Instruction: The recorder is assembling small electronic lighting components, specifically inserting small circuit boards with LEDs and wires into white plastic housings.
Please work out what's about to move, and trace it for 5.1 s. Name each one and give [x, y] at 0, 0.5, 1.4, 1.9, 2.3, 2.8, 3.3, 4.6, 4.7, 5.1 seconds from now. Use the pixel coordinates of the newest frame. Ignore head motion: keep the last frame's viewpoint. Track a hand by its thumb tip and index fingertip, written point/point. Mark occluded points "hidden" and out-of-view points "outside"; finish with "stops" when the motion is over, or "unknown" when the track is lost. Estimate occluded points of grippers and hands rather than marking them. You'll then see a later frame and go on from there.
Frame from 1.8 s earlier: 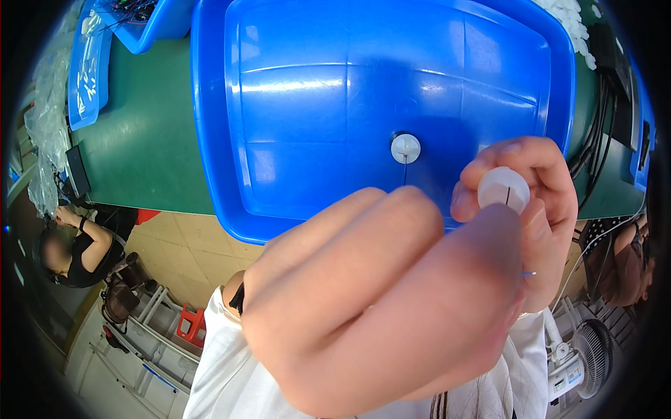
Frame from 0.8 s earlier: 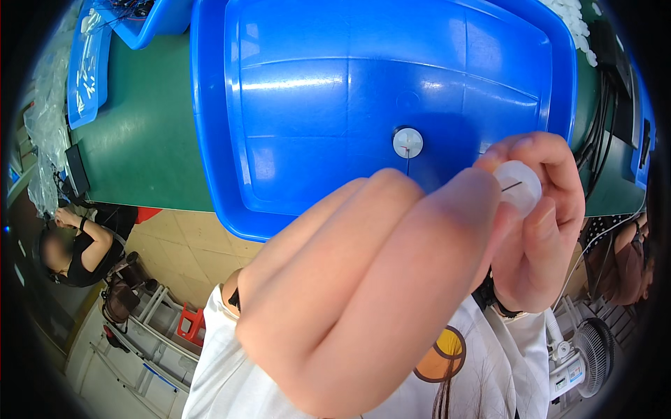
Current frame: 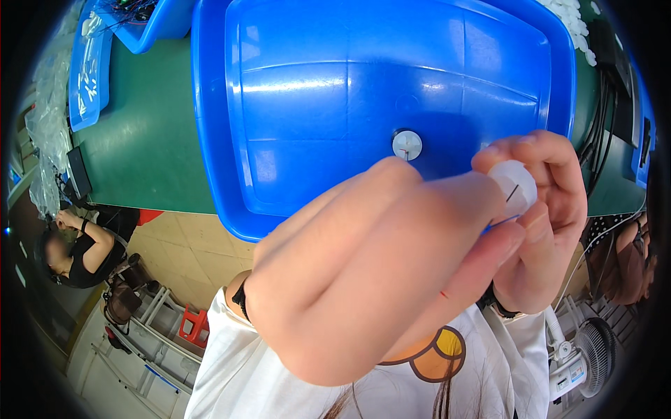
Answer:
white round plastic housing: [513, 189] [513, 192] [508, 193] [502, 257] [490, 245] [507, 291] [476, 307] [260, 305] [279, 320] [313, 333]
black LED module with wires: hidden hidden [415, 266] [433, 303] [451, 343] hidden hidden [483, 291] [482, 297] [475, 347]
left hand: [458, 200]/[461, 183] [445, 206]/[457, 194] [447, 292]/[453, 223] [488, 279]/[486, 216] [414, 338]/[513, 162] [455, 331]/[523, 238] [465, 322]/[479, 295] [200, 296]/[299, 297] [222, 321]/[329, 304] [318, 375]/[310, 264]
right hand: [547, 213]/[502, 124] [536, 228]/[502, 127] [497, 245]/[550, 125] [495, 288]/[577, 168] [496, 281]/[560, 245] [492, 249]/[494, 251] unknown

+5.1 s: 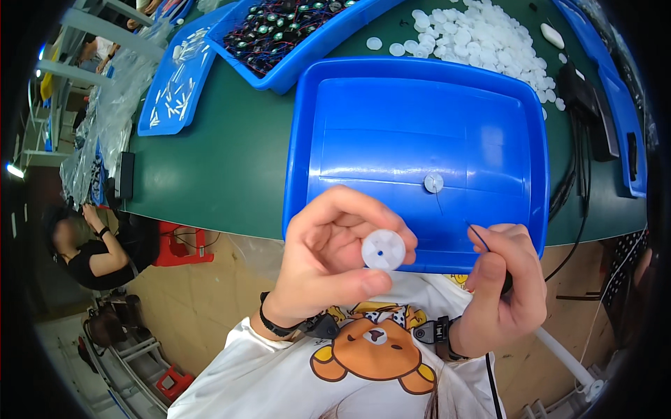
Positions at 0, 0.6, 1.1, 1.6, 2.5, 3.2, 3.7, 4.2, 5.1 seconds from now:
white round plastic housing: [383, 250] [413, 232] [416, 243] [422, 261] [418, 261] [423, 264] [421, 270] [420, 273] [416, 284]
black LED module with wires: [505, 283] [454, 263] [449, 274] [449, 285] [444, 278] [439, 276] [436, 283] [436, 281] [477, 310]
left hand: [386, 283]/[382, 206] [404, 241]/[404, 209] [401, 238]/[412, 222] [407, 289]/[415, 225] [406, 291]/[405, 226] [399, 292]/[420, 234] [397, 302]/[421, 241] [396, 307]/[420, 245] [402, 329]/[407, 255]
right hand: [463, 252]/[477, 230] [466, 270]/[471, 254] [463, 275]/[466, 267] [462, 282]/[469, 281] [461, 280]/[463, 271] [448, 268]/[460, 266] [450, 263]/[457, 267] [441, 263]/[451, 262] [429, 324]/[472, 292]

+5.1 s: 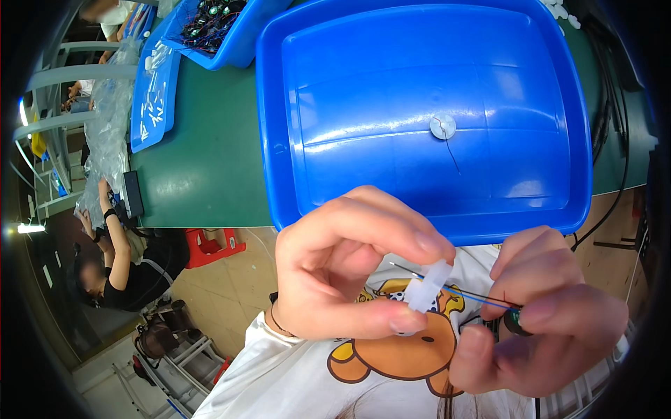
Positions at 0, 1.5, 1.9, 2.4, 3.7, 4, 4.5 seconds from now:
white round plastic housing: [428, 286] [436, 264] [443, 279] [431, 272] [426, 269] [421, 268] [417, 265]
black LED module with wires: [516, 321] [459, 268] [420, 264] [402, 256] [397, 251] [492, 302] [484, 292]
left hand: [413, 345]/[411, 247] [427, 337]/[411, 223] [428, 345]/[426, 236] [413, 330]/[423, 231] [404, 324]/[416, 233] [398, 320]/[407, 232] [406, 313]/[405, 229]
right hand: [452, 333]/[509, 303] [475, 263]/[488, 257] [465, 267]/[480, 260] [467, 258]/[470, 248] [443, 262]/[456, 242] [455, 298]/[478, 253] [458, 292]/[480, 252]

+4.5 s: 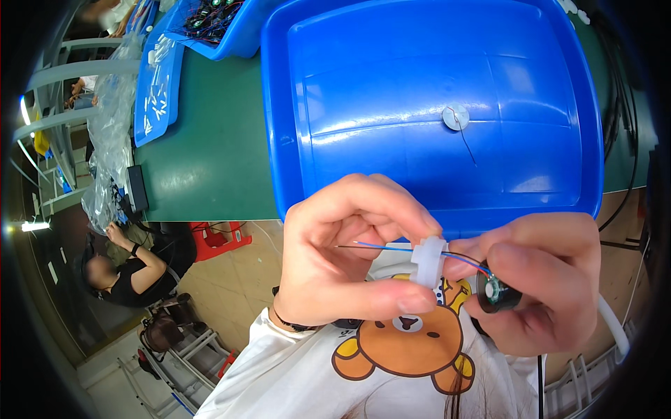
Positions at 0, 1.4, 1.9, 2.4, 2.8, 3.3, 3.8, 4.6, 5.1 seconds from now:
white round plastic housing: [429, 262] [454, 262] [470, 249] [470, 254] [469, 253] [477, 254] [475, 253] [462, 278] [450, 300]
black LED module with wires: [498, 292] [479, 271] [499, 246] [491, 248] [488, 239] [493, 232] [479, 229] [458, 258] [452, 283]
left hand: [415, 312]/[418, 224] [442, 302]/[444, 231] [456, 292]/[433, 202] [450, 288]/[441, 229] [432, 297]/[443, 229] [442, 276]/[458, 225] [443, 285]/[446, 236] [423, 290]/[440, 234] [424, 289]/[434, 258]
right hand: [470, 290]/[496, 250] [452, 291]/[482, 255] [457, 292]/[507, 208] [453, 291]/[501, 216] [454, 277]/[486, 228] [457, 281]/[488, 220] [474, 280]/[481, 203] [456, 288]/[476, 225] [442, 296]/[461, 250]

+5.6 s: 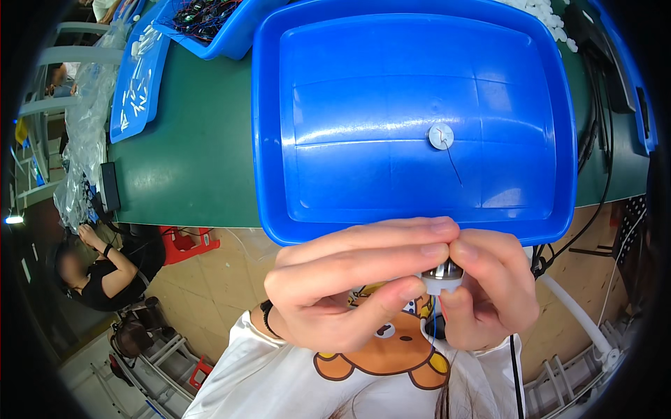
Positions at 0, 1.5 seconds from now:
white round plastic housing: [442, 284] [453, 295]
left hand: [413, 294]/[425, 252] [427, 303]/[435, 249]
right hand: [433, 278]/[452, 244] [432, 313]/[451, 253]

